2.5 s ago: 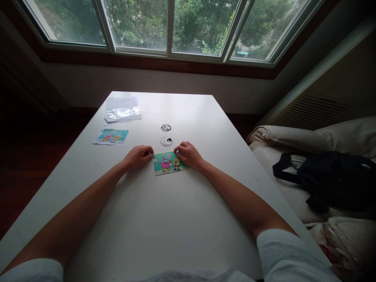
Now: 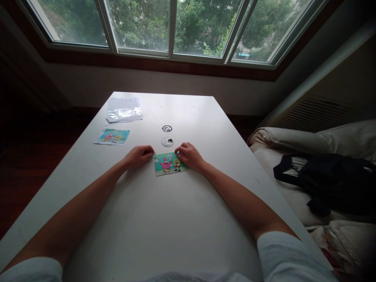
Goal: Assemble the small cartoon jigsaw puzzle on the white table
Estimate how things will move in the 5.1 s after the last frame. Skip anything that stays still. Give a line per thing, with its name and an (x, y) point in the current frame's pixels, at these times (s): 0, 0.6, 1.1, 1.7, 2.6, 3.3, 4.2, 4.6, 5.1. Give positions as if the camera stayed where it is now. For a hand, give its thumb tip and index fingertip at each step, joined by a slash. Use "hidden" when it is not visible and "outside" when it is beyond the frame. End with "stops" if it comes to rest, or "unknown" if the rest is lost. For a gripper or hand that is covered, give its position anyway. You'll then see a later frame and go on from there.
right hand: (179, 155)/(175, 154) (178, 155)/(175, 154) (178, 155)/(175, 154) (178, 155)/(175, 154) (178, 155)/(175, 154) (182, 152)/(176, 152) (179, 153)/(176, 154) (188, 145)/(183, 144) (189, 151)/(188, 150)

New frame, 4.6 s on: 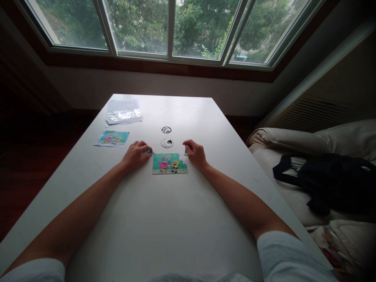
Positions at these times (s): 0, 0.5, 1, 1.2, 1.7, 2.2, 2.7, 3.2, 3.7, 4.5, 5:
left hand: (150, 154)/(153, 152) (150, 153)/(151, 151) (152, 153)/(153, 152) (160, 161)/(164, 158) (162, 165)/(167, 159) (161, 163)/(166, 159) (160, 161)/(165, 159) (157, 158)/(162, 157) (136, 150)/(143, 147) (138, 149)/(144, 148) (137, 155)/(141, 153)
right hand: (187, 146)/(183, 145) (188, 152)/(188, 151) (183, 151)/(179, 152) (184, 151)/(182, 151) (183, 155)/(182, 152) (182, 154)/(181, 152) (183, 152)/(179, 149) stops

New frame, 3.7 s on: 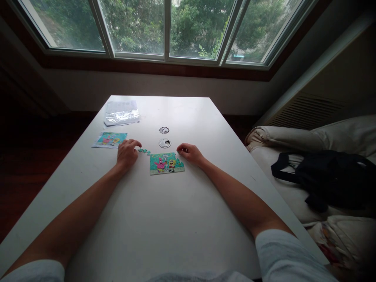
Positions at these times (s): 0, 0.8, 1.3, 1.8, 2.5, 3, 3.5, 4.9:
small teal jigsaw piece: hidden (135, 155) (136, 153) (141, 152) (142, 152) (141, 153) hidden hidden
left hand: (134, 151)/(141, 147) (136, 150)/(142, 149) (135, 155)/(139, 154) (140, 153)/(142, 152) (141, 155)/(144, 153) (141, 156)/(144, 154) (150, 154)/(149, 154) (166, 171)/(172, 165)
right hand: (181, 152)/(177, 152) (181, 151)/(176, 151) (181, 151)/(177, 151) (181, 151)/(177, 151) (181, 151)/(177, 151) (181, 151)/(177, 151) (181, 150)/(177, 152) (174, 153)/(174, 154)

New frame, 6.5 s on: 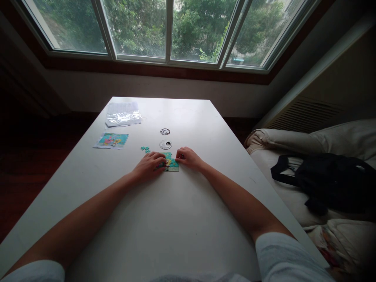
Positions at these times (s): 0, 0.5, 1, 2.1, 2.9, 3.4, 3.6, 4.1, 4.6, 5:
small teal jigsaw piece: (176, 160) (177, 159) (177, 156) (182, 156) (182, 154) hidden hidden hidden hidden hidden
right hand: (176, 160)/(178, 160) (177, 159)/(178, 160) (177, 156)/(178, 157) (184, 157)/(182, 155) (183, 154)/(182, 154) stops

